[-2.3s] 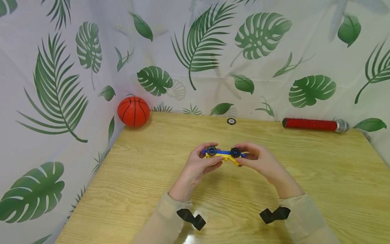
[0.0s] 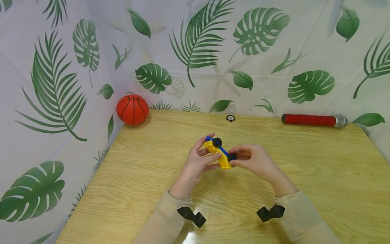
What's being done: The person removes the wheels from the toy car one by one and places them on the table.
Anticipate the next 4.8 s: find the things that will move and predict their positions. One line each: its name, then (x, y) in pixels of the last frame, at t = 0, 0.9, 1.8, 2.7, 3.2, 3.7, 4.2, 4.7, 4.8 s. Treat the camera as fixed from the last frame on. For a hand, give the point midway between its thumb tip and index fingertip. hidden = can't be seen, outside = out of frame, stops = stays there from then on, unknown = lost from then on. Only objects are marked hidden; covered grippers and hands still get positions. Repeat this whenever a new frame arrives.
black toy wheel: (232, 157) (233, 161) (232, 160) (232, 160) (234, 160) (237, 157) (237, 155) (245, 154) (246, 154)
right hand: (232, 154) (233, 159) (232, 159) (233, 158) (235, 158) (239, 156) (239, 153) (246, 150) (248, 150)

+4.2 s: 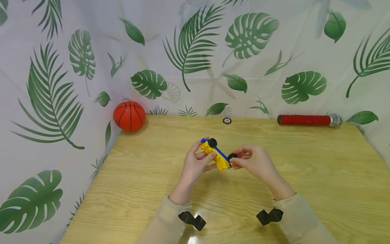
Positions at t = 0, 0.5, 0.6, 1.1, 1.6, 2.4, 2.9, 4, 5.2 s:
black toy wheel: (233, 157) (241, 156) (242, 155) (247, 155) (252, 154) (261, 156) (266, 156) (273, 159) (270, 162)
right hand: (235, 155) (242, 152) (243, 152) (248, 150) (253, 150) (261, 150) (268, 150) (274, 152) (272, 156)

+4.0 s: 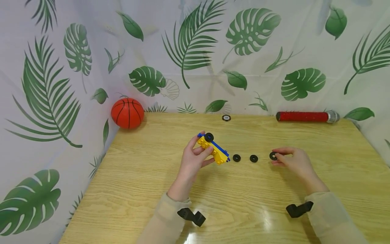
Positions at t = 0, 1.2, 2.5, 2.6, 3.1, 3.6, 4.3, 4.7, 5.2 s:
black toy wheel: (209, 137) (208, 136) (210, 136) (210, 136) (211, 136) (215, 138) (218, 141) (220, 143) (222, 144)
right hand: (273, 149) (271, 153) (269, 147) (267, 145) (258, 138) (246, 135) (232, 134) (229, 135) (226, 137)

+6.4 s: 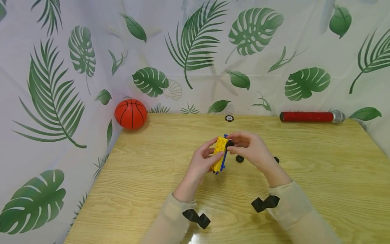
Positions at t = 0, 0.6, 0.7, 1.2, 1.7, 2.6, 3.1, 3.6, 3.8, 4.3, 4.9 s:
black toy wheel: (230, 146) (232, 147) (231, 147) (233, 147) (234, 147) (233, 148) (235, 148) (235, 148) (236, 148) (238, 148) (242, 145)
left hand: (225, 142) (226, 145) (226, 145) (226, 143) (226, 146) (227, 149) (228, 150) (228, 150) (228, 150) (226, 148) (226, 147)
right hand: (230, 141) (232, 142) (232, 142) (234, 141) (235, 142) (235, 145) (236, 146) (236, 146) (237, 147) (239, 145) (241, 141)

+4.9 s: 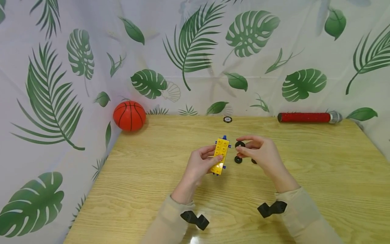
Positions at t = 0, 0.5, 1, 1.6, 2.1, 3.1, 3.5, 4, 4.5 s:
black toy wheel: (240, 146) (247, 144) (253, 144) (264, 145) (276, 146) (292, 152) (293, 153) (295, 156) (292, 160)
right hand: (239, 141) (245, 140) (251, 140) (261, 140) (273, 142) (286, 147) (286, 149) (289, 153) (289, 156)

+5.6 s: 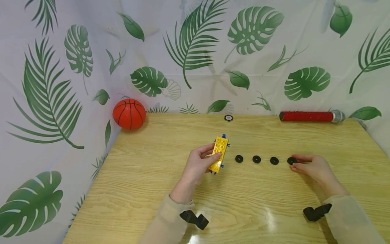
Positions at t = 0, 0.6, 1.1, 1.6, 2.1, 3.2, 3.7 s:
yellow and blue toy car: (218, 154) (219, 154) (218, 154) (219, 156) (220, 157) (226, 160) (225, 160)
right hand: (290, 157) (294, 153) (286, 143) (273, 140) (260, 141) (244, 150) (246, 156)

